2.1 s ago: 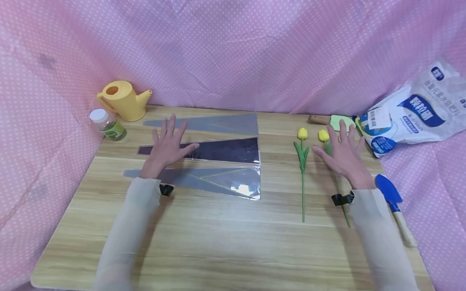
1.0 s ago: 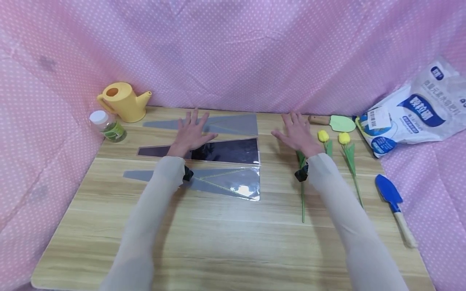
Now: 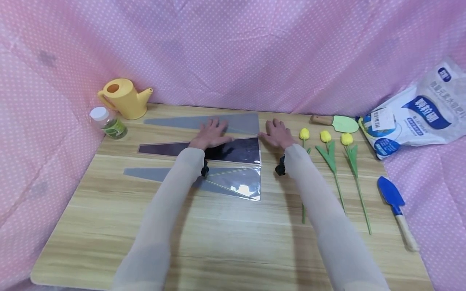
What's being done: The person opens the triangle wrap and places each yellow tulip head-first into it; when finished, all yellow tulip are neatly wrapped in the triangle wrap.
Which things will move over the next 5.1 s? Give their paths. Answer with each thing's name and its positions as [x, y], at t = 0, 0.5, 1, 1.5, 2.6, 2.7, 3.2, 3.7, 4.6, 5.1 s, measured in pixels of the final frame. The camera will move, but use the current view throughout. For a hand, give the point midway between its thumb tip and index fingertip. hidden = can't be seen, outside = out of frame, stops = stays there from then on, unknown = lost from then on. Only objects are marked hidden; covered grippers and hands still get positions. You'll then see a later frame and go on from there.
right hand: [262, 132] [262, 128] [261, 128] [261, 127] [255, 112] [255, 113] [249, 111] [247, 112] [247, 114] [248, 117]

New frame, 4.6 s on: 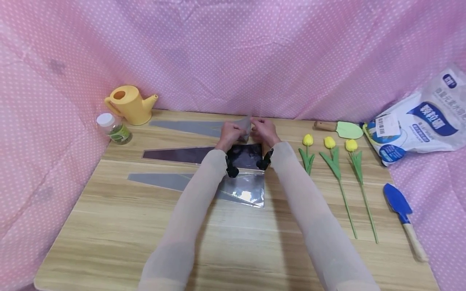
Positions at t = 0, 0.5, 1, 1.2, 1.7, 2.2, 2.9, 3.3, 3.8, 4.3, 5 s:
yellow tulip with green stem: [309, 168] [309, 168] [309, 168] [309, 168] [309, 168] [309, 168] [309, 168] [309, 168] [309, 168] [309, 168] [314, 177]
right hand: [250, 120] [252, 122] [257, 127] [257, 128] [258, 130] [262, 123] [296, 122] [312, 138] [318, 160] [311, 179] [310, 186]

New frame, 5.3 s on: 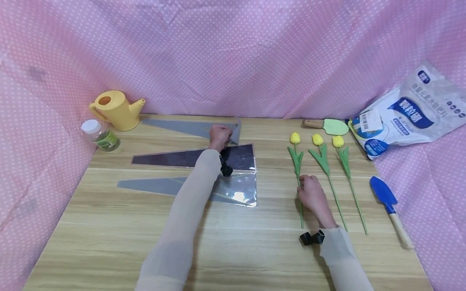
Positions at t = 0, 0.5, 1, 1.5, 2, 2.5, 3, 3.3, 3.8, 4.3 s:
yellow tulip with green stem: [298, 173] [298, 173] [297, 172] [300, 168] [298, 165] [302, 158] [306, 152] [308, 143] [302, 126] [291, 117]
right hand: [300, 183] [301, 185] [298, 181] [296, 176] [292, 169] [296, 162] [300, 155] [300, 144] [293, 124] [281, 114]

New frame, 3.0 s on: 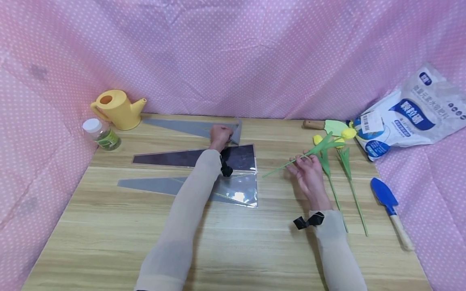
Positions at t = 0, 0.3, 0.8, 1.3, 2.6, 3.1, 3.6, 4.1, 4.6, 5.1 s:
yellow tulip with green stem: [309, 153] [310, 144] [305, 126] [293, 117] [281, 117] [273, 120] [270, 120] [262, 122] [258, 120] [254, 121]
left hand: [229, 133] [229, 134] [229, 133] [229, 133] [234, 127] [238, 124] stops
right hand: [301, 155] [301, 145] [294, 125] [282, 115] [270, 118] [267, 118] [269, 116] [261, 120] [265, 115] [262, 116]

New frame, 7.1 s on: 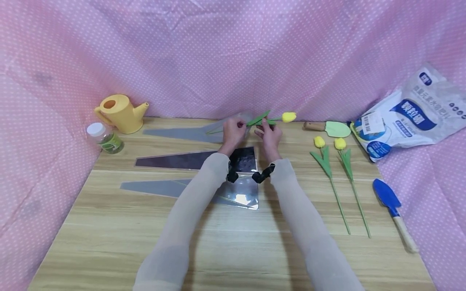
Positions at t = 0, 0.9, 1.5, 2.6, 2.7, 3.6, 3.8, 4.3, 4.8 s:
yellow tulip with green stem: [249, 124] [250, 126] [250, 125] [253, 125] [253, 125] [244, 128] stops
left hand: [243, 123] [245, 123] [247, 122] [250, 122] [250, 122] [240, 121] [237, 127] stops
right hand: [261, 118] [262, 120] [258, 121] [259, 122] [258, 122] [261, 123] [262, 124] [262, 123] [272, 120]

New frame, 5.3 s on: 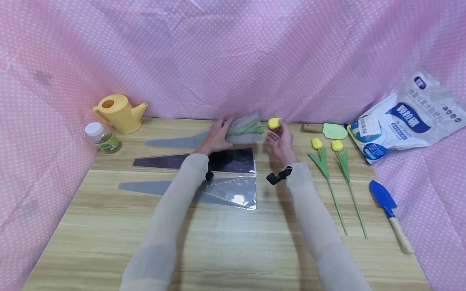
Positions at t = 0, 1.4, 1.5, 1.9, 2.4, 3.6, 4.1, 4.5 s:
yellow tulip with green stem: [237, 132] [232, 133] [232, 133] [231, 133] [230, 134] [229, 135] stops
right hand: [276, 121] [264, 123] [266, 124] [267, 123] [260, 125] [262, 123] [259, 122] [253, 131]

